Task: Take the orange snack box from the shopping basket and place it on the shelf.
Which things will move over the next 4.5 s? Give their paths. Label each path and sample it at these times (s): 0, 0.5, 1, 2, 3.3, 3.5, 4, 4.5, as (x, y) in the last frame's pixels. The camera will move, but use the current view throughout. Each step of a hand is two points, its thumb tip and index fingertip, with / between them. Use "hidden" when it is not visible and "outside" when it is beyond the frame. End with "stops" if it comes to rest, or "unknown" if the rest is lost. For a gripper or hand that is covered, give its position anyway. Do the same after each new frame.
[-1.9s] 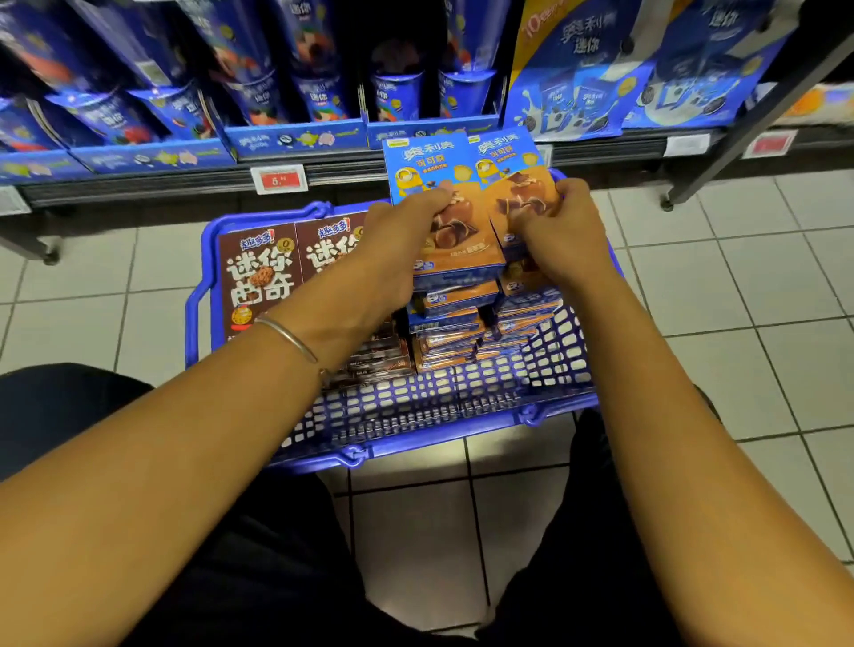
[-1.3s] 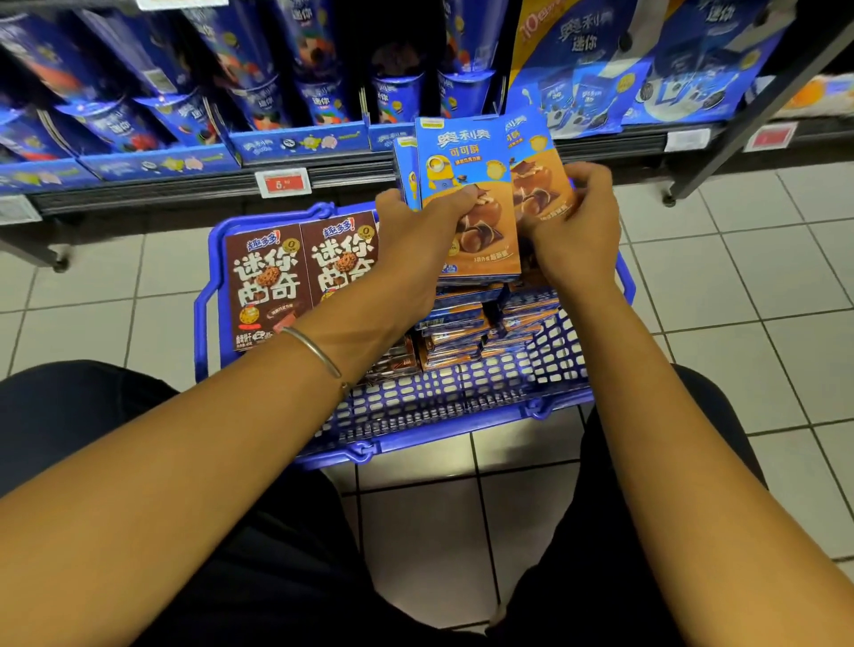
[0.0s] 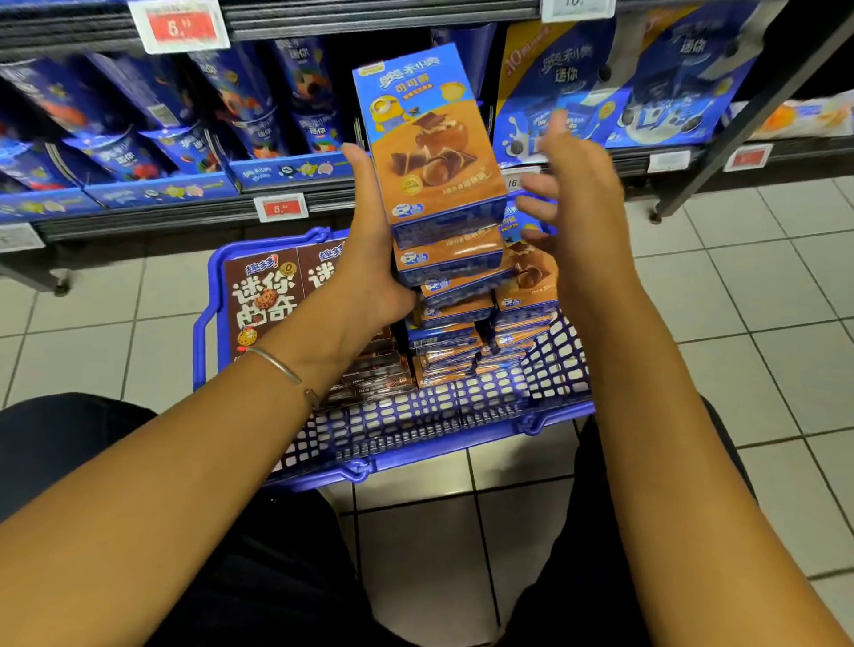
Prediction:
blue and orange snack box: (446, 249) (439, 245) (433, 241) (385, 195) hidden hidden hidden hidden
blue and orange snack box: (460, 277) (453, 274) (446, 270) (384, 222) hidden hidden hidden hidden
blue and orange snack box: (428, 140) (421, 142) (415, 143) (386, 151) hidden hidden hidden hidden
blue and orange snack box: (528, 267) (517, 253) (567, 130) outside hidden hidden hidden hidden
right hand: (547, 120)/(530, 152) (498, 278)/(534, 264) (575, 142)/(588, 159) outside/(398, 7) unknown

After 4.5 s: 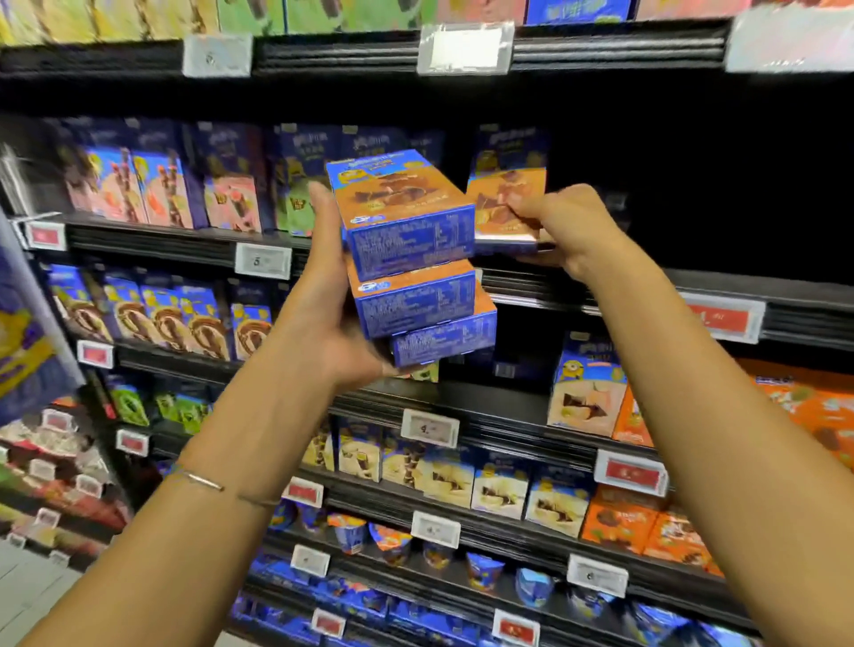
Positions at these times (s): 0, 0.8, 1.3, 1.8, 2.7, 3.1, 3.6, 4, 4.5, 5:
blue and orange snack box: (414, 293) (420, 238) (422, 235) (441, 278) (404, 230) (409, 214) (426, 216) (461, 193) (499, 199) (507, 168)
blue and orange snack box: (444, 335) (448, 272) (448, 270) (450, 307) (438, 305) (442, 292) (453, 295) (481, 277) (611, 181) (634, 194)
blue and orange snack box: (398, 207) (411, 165) (411, 164) (437, 188) (546, 195) (551, 193) (556, 192) (559, 158) hidden hidden
blue and orange snack box: (507, 187) (496, 181) (498, 178) (561, 189) stops
left hand: (313, 181)/(430, 235) (338, 138)/(434, 191) (344, 134)/(438, 191) (371, 169)/(456, 199) (400, 207)/(418, 214) (403, 191)/(422, 198) (418, 196)/(437, 202) (459, 178)/(447, 182) (494, 183)/(470, 182) (509, 160)/(497, 163)
right hand: (503, 201)/(521, 206) (496, 182)/(513, 190) (494, 191)/(525, 190) (445, 159)/(436, 196) (562, 211)/(572, 206) unknown

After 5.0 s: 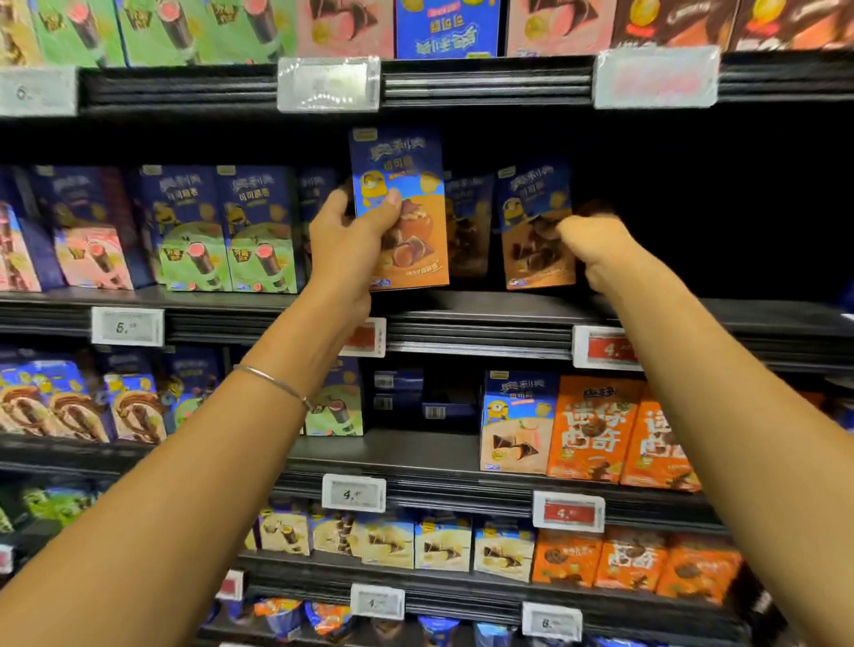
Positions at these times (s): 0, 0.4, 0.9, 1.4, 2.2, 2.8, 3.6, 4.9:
blue and orange snack box: (399, 208) (389, 209) (392, 223) (415, 227) (388, 223) (391, 223) (395, 227) (388, 232)
blue and orange snack box: (536, 224) (537, 227) (526, 226) (525, 226) (525, 225) (522, 226) stops
left hand: (400, 199)/(388, 202) (384, 197)/(380, 192) (382, 208)/(374, 206) (393, 229)/(379, 220) (424, 237)/(346, 200) (441, 230)/(344, 202) (426, 208)/(404, 139) (258, 238)/(151, 189)
right hand: (547, 230)/(548, 222) (540, 231)/(551, 227) (529, 222)/(542, 226) (541, 235)/(551, 229) (533, 242)/(553, 227) (524, 223)/(546, 223) (494, 175)/(512, 148) (319, 199)/(355, 188)

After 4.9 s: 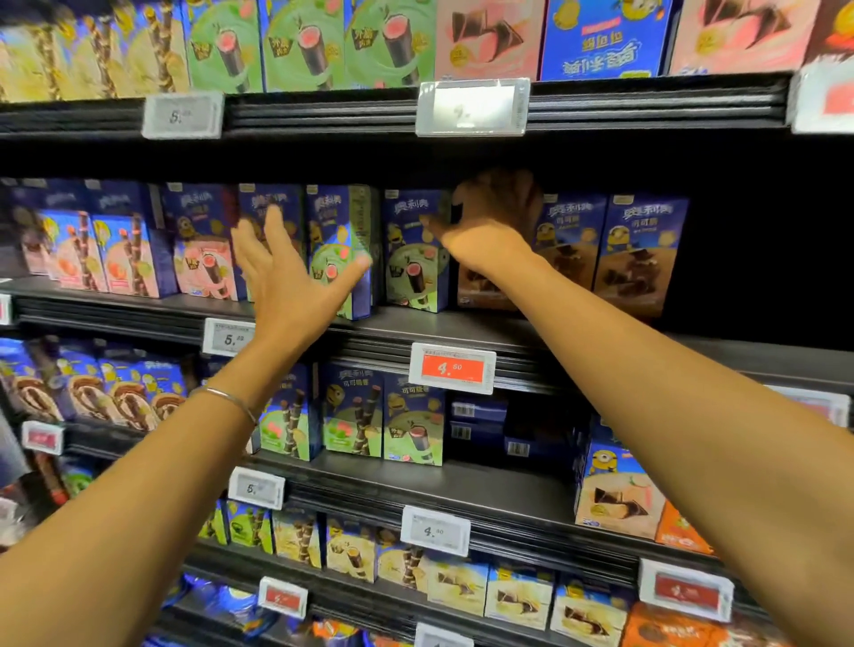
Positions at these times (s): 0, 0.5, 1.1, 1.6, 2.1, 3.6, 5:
left hand: (364, 259)/(269, 207) (390, 266)/(287, 218) (369, 255)/(285, 221) (374, 263)/(287, 227) (375, 256)/(289, 215) (486, 277)/(502, 185) outside
right hand: (423, 221)/(457, 210) (439, 224)/(459, 214) (444, 245)/(462, 246) (443, 272)/(448, 259) (486, 255)/(499, 252) (617, 259)/(657, 240) outside

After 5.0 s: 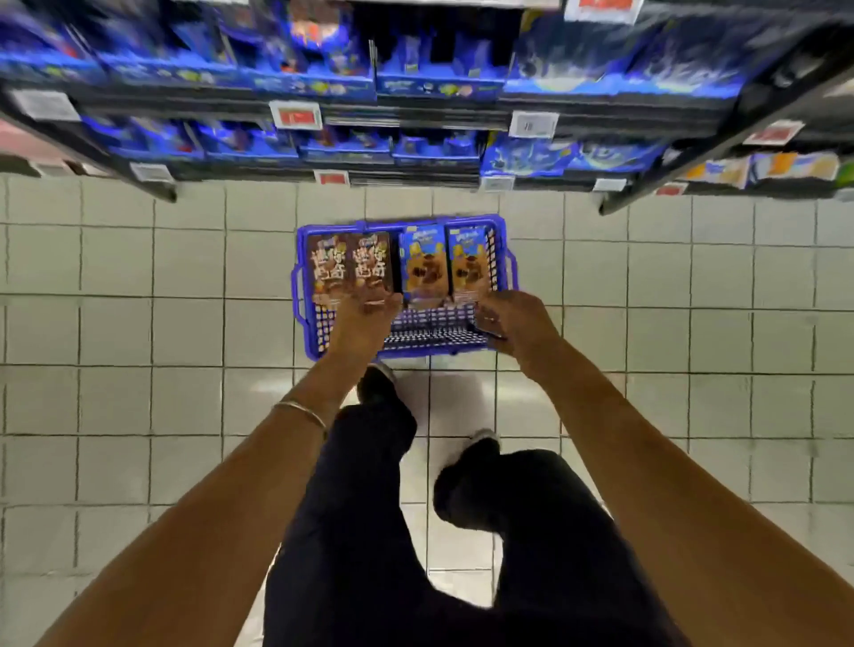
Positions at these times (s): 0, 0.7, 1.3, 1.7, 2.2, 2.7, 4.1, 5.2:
pair of blue and orange snack boxes: (423, 261) (425, 255) (424, 258) (417, 272) (424, 274) (423, 271) (426, 284) (431, 280)
left hand: (399, 298)/(396, 298) (427, 277)/(432, 276) (431, 279)/(442, 277) (425, 286)/(430, 285) (426, 292)/(425, 283) (430, 282)/(440, 280) (436, 283)/(439, 290) (441, 281)/(444, 288)
right hand: (479, 296)/(481, 302) (419, 258)/(420, 227) (417, 265)/(431, 221) (411, 279)/(420, 237) (419, 280)/(445, 230) (435, 274)/(429, 262) (458, 276)/(458, 285) (455, 268)/(455, 273)

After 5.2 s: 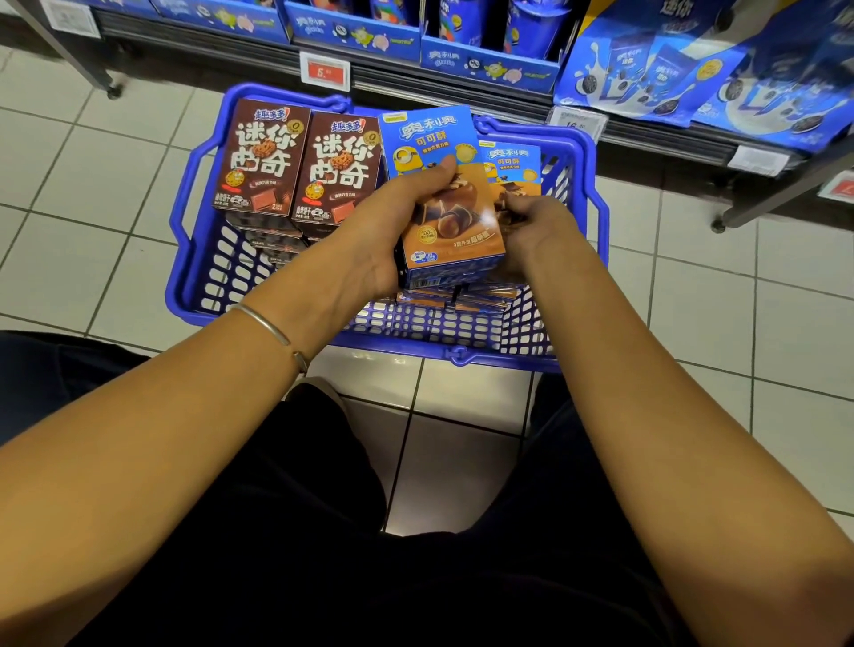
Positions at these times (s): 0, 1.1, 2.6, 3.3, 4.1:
pair of blue and orange snack boxes: (442, 191) outside hidden hidden hidden
blue and orange snack box: (511, 180) outside hidden hidden hidden
blue and orange snack box: (508, 240) outside hidden hidden hidden
left hand: (462, 172)/(466, 195) outside unknown
right hand: (492, 200)/(491, 209) outside unknown

